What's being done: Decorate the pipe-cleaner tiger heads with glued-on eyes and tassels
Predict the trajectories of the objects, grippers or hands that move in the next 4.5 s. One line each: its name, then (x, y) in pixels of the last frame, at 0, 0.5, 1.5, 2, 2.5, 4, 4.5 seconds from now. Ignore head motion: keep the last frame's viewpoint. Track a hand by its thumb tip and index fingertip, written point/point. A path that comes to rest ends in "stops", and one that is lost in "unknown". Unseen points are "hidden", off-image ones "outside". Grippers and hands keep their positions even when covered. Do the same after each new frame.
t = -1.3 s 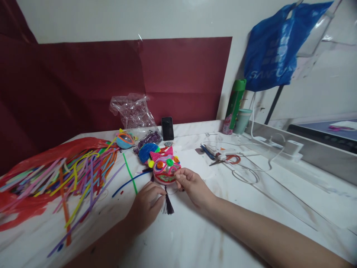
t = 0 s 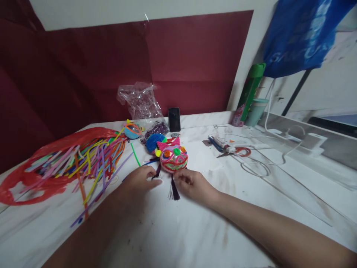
left hand: (156, 179)/(156, 178) (169, 182)/(171, 178) (166, 184)/(171, 179) (168, 179)/(170, 180) (169, 179)/(171, 182) (169, 185)/(169, 189) (172, 180)/(171, 185)
right hand: (179, 182)/(174, 182) (179, 181)/(176, 184) (178, 180)/(177, 187) (173, 179)/(174, 185) (174, 182)/(174, 184) (182, 179)/(181, 185) (188, 179)/(185, 184)

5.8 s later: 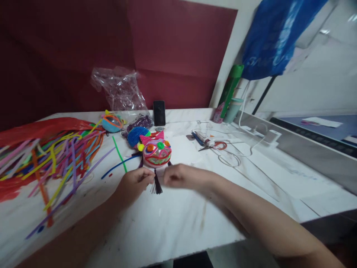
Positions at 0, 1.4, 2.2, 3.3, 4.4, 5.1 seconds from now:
pink pipe-cleaner tiger head with tassels: (157, 152) (151, 157) (149, 156) (150, 157) stops
white hot glue gun: hidden (205, 138) (212, 129) (187, 162) stops
left hand: (152, 176)/(153, 179) (153, 166)/(146, 147) (151, 163)/(145, 147) (152, 167)/(145, 147) stops
right hand: (170, 183)/(170, 188) (213, 141)/(210, 140) (213, 135)/(211, 133) (186, 173)/(186, 174) (186, 174)/(191, 177) (186, 173)/(193, 177)

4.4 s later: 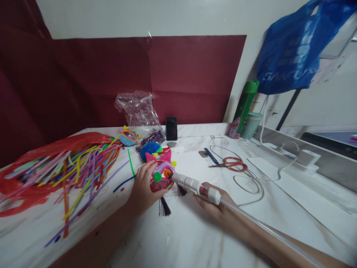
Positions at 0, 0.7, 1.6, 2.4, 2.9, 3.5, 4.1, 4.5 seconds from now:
white hot glue gun: (196, 187) (197, 187) (197, 188) (197, 188) (215, 164) stops
right hand: (198, 197)/(204, 202) (198, 197)/(205, 202) (198, 198)/(207, 203) (198, 198)/(205, 203) (211, 172)/(204, 174) (225, 172)/(221, 166) (196, 177)/(194, 180) (198, 178)/(195, 180)

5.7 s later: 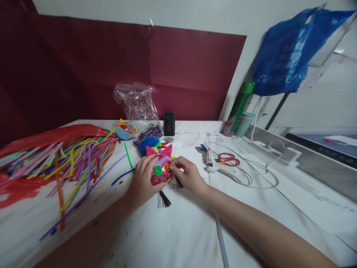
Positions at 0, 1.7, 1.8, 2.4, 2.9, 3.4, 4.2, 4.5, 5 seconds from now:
pink pipe-cleaner tiger head with tassels: (161, 169) (158, 162) (157, 162) (160, 164) stops
white hot glue gun: (209, 161) (209, 161) (209, 161) (209, 161) (209, 161) (210, 157) (200, 178) (196, 182) (194, 183)
left hand: (162, 179)/(161, 158) (158, 174)/(148, 153) (157, 173)/(147, 154) (155, 170)/(147, 158) (162, 175)/(151, 157) (163, 176)/(154, 156) stops

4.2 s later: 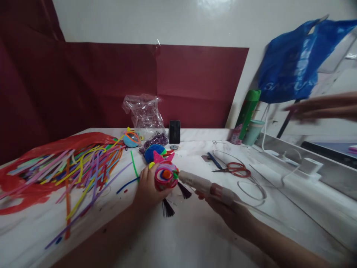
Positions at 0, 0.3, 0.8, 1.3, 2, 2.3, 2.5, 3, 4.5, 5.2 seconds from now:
white hot glue gun: (208, 189) (203, 193) stops
right hand: (205, 196)/(200, 196) (204, 202)/(204, 205) (204, 203)/(204, 207) unknown

